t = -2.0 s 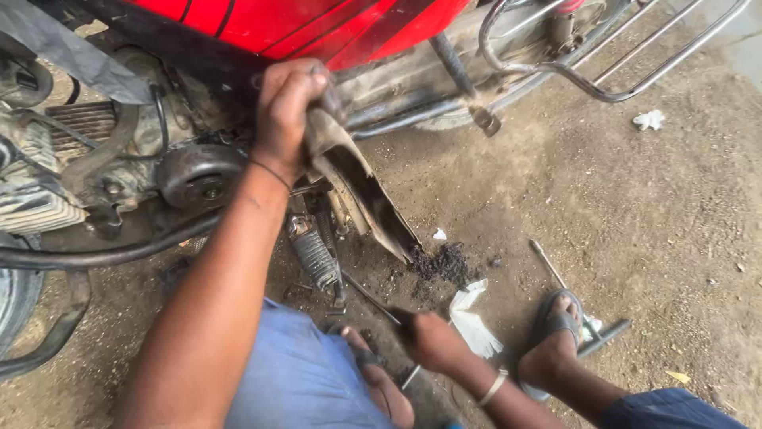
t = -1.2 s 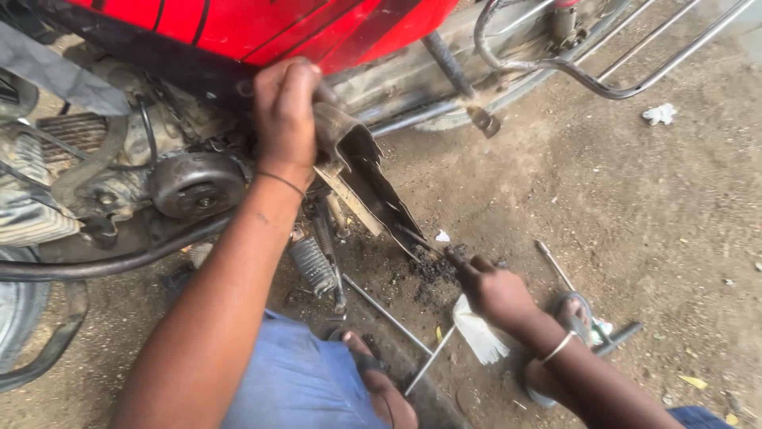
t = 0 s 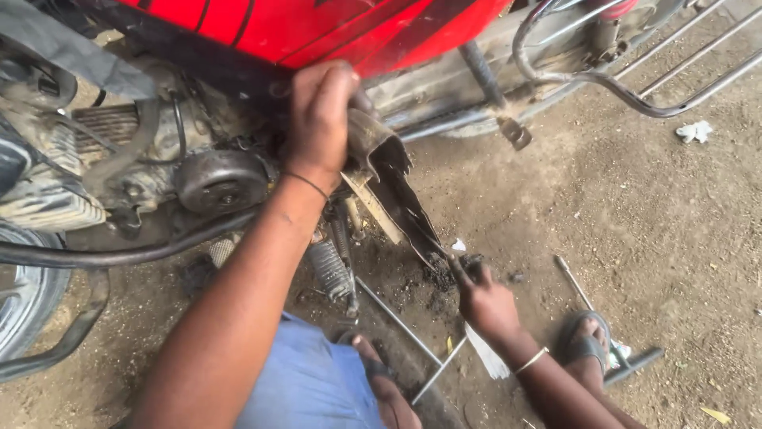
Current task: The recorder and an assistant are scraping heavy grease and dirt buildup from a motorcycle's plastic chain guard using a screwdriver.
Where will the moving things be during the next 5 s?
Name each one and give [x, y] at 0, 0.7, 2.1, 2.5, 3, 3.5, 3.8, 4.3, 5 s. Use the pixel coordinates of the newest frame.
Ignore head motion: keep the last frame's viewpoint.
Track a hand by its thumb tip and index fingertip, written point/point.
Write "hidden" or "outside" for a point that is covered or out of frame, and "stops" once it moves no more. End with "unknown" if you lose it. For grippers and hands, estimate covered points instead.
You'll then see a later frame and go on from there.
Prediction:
green-handled screwdriver: [451, 261] [460, 265] [458, 269] [469, 271] [456, 297] [451, 287] [449, 302] [466, 299] [455, 284]
left hand: [347, 77]/[357, 107] [349, 78]/[356, 108] [351, 75]/[361, 102] [351, 80]/[364, 100] [349, 87]/[355, 98] [341, 91]/[352, 113] [337, 89]/[344, 103] [343, 92]/[349, 103] [339, 85]/[354, 106]
right hand: [476, 286]/[450, 258] [478, 284]/[451, 260] [466, 287]/[458, 264] [481, 285]/[467, 263] [469, 316]/[476, 322] [464, 310]/[449, 281] [461, 323]/[448, 292] [481, 312]/[464, 295] [470, 310]/[453, 277]

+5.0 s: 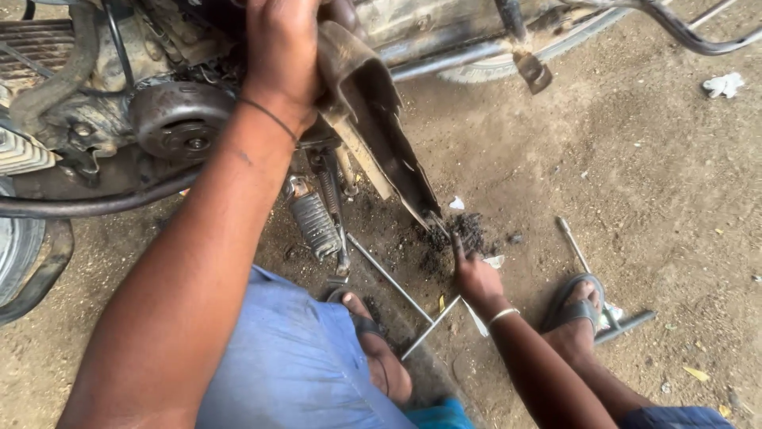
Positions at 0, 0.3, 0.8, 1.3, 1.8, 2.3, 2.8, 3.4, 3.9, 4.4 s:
dirty black chain guard: [377, 125] [372, 125] [369, 122] [364, 115] [363, 126] [365, 130] [366, 123] [366, 128] [364, 127] [360, 123]
green-handled screwdriver: [454, 238] [457, 238] [453, 239] [444, 235] [437, 231] [441, 237] [442, 232] [441, 245] [449, 240] [441, 235]
left hand: outside/[342, 10] outside outside outside outside/[322, 4] outside outside outside/[325, 8] outside/[328, 4] outside
right hand: [466, 265]/[451, 231] [465, 257]/[457, 230] [466, 262]/[455, 233] [456, 251]/[447, 228] [454, 249]/[435, 223] [450, 256]/[443, 230] [451, 246]/[446, 223] [451, 262]/[453, 272] [452, 254]/[451, 246] [450, 252]/[445, 229]

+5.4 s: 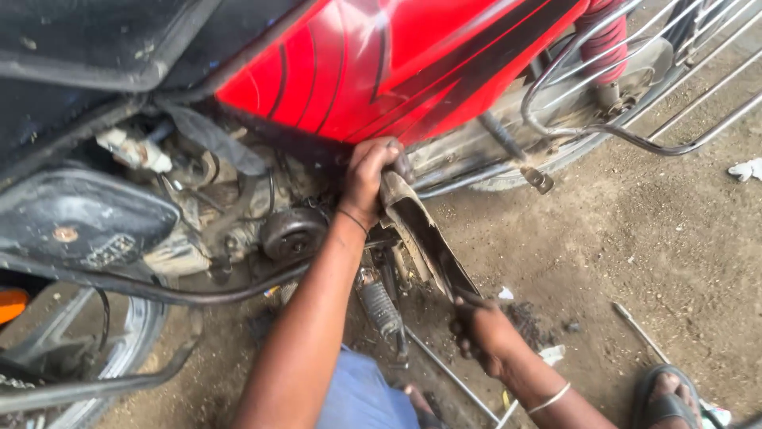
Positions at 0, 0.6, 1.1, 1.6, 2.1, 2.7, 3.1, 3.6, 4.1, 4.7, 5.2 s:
dirty black chain guard: [423, 238] [431, 233] [447, 233] [455, 235] [451, 238] [448, 234] [450, 237] [450, 235] [449, 233] stops
green-handled screwdriver: [454, 298] [438, 270] [496, 233] [500, 231] [491, 259] [494, 288] [509, 271] [497, 263] [497, 270] [505, 271] [497, 273]
left hand: [391, 152]/[398, 168] [397, 141]/[405, 159] [404, 123]/[418, 148] [414, 136]/[424, 163] [417, 143]/[426, 164] [423, 139]/[430, 161] [431, 140]/[436, 161] [432, 138]/[439, 158] [434, 129]/[430, 152] stops
right hand: [459, 301]/[453, 289] [458, 293]/[441, 257] [519, 283]/[504, 244] [531, 274]/[500, 237] [514, 291]/[496, 264] [510, 300]/[500, 283] [510, 286]/[503, 260] [507, 294]/[499, 267] [502, 284]/[500, 270] [509, 281]/[495, 247] [515, 291]/[498, 262]

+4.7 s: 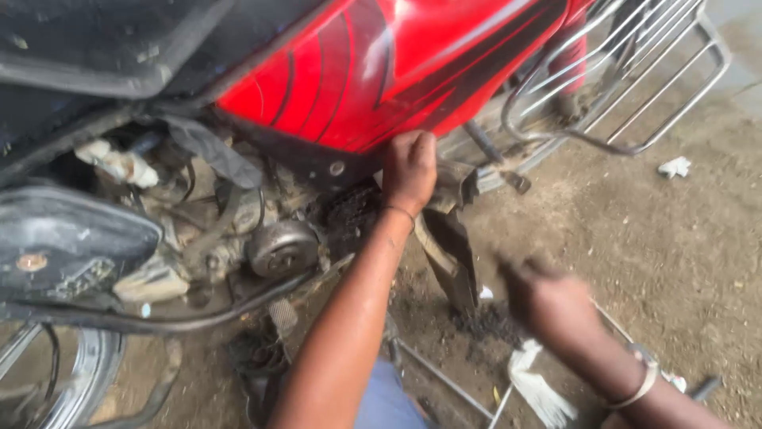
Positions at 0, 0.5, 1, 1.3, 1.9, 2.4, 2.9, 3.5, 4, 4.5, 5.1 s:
dirty black chain guard: [445, 236] [443, 236] [445, 236] [446, 238] [443, 238] [443, 239] [446, 241] [451, 244] [459, 239] [470, 240] [530, 278]
green-handled screwdriver: [502, 265] [493, 268] [493, 254] [499, 258] [528, 236] [520, 244] [534, 258] [532, 260] [589, 250] [595, 311] [555, 292]
left hand: [426, 135]/[424, 156] [426, 133]/[426, 154] [423, 137]/[424, 158] [424, 137]/[422, 158] [419, 139]/[418, 161] [422, 140]/[421, 162] [424, 144]/[420, 165] [434, 147]/[429, 167] [454, 145]/[457, 167] [462, 174]/[450, 186] [547, 232]/[518, 234]
right hand: [508, 273]/[490, 243] [513, 282]/[492, 258] [496, 263]/[482, 242] [495, 264]/[489, 248] [542, 257]/[529, 236] [531, 266]/[520, 240] [547, 277]/[529, 250] [540, 275]/[532, 264] [601, 286]/[597, 252] [620, 352]/[612, 317] [514, 324]/[505, 319]

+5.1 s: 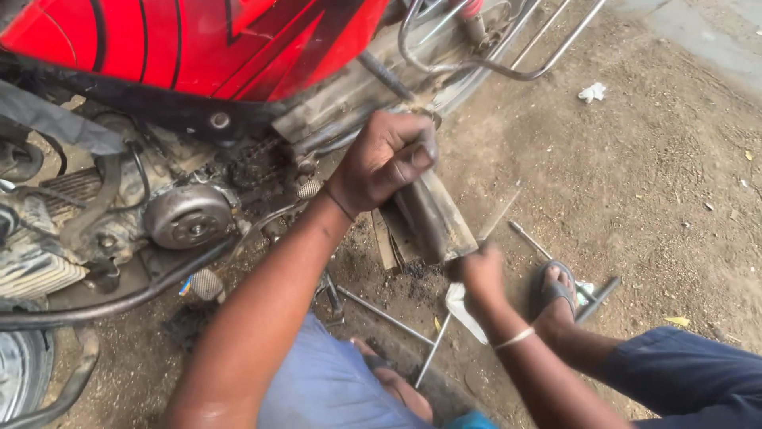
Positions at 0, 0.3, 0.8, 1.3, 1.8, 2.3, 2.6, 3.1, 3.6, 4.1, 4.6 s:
dirty black chain guard: [423, 214] [434, 220] [431, 218] [279, 163] [350, 240] [468, 181] [392, 270] [373, 295] [308, 210] [324, 208] [321, 193]
green-handled screwdriver: [487, 230] [494, 229] [506, 226] [520, 223] [483, 211] [427, 193] [377, 176] [339, 165] [411, 210] [408, 272] [399, 284]
left hand: [425, 162]/[416, 170] [449, 170]/[427, 172] [447, 162]/[426, 168] [111, 76]/[145, 108] [137, 260]/[165, 235] [342, 323]/[351, 306] [311, 343]/[305, 178] [319, 367]/[328, 221] [358, 190]/[260, 179] [342, 167]/[260, 163] [336, 172]/[266, 157]
right hand: [450, 266]/[443, 263] [458, 266]/[468, 250] [457, 264]/[459, 264] [499, 248]/[499, 248] [572, 184]/[514, 164] [548, 117]/[479, 117] [418, 295]/[395, 238] [395, 281]/[372, 248] [418, 224]/[417, 222] [430, 295]/[413, 268] [410, 300]/[399, 283]

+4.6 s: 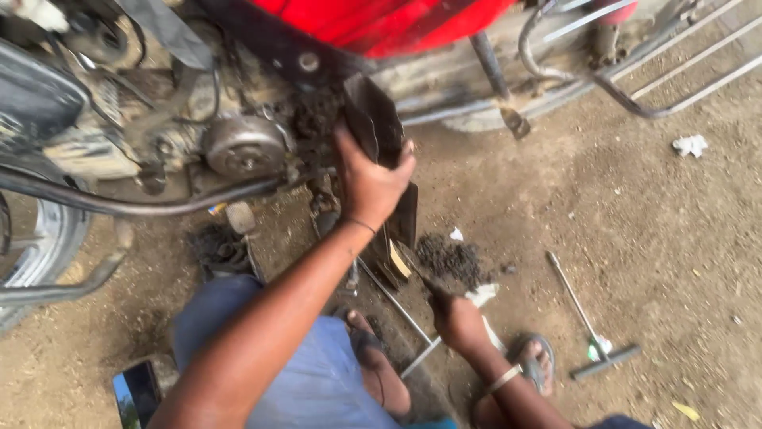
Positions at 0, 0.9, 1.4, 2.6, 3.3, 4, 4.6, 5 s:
dirty black chain guard: [387, 167] [392, 163] [394, 159] [392, 158] [396, 162] [399, 157] [395, 161] [392, 162]
green-handled screwdriver: [426, 280] [432, 274] [431, 269] [429, 262] [430, 269] [432, 259] [433, 270] [428, 258]
left hand: [411, 149]/[344, 108] [414, 146]/[349, 103] [419, 147]/[362, 104] [417, 142]/[355, 99] stops
right hand: [432, 301]/[426, 279] [441, 298]/[437, 277] [437, 297]/[437, 276] [445, 294]/[434, 265] [443, 295]/[432, 272] [445, 286]/[435, 255] [436, 285]/[430, 257] [442, 282]/[430, 255]

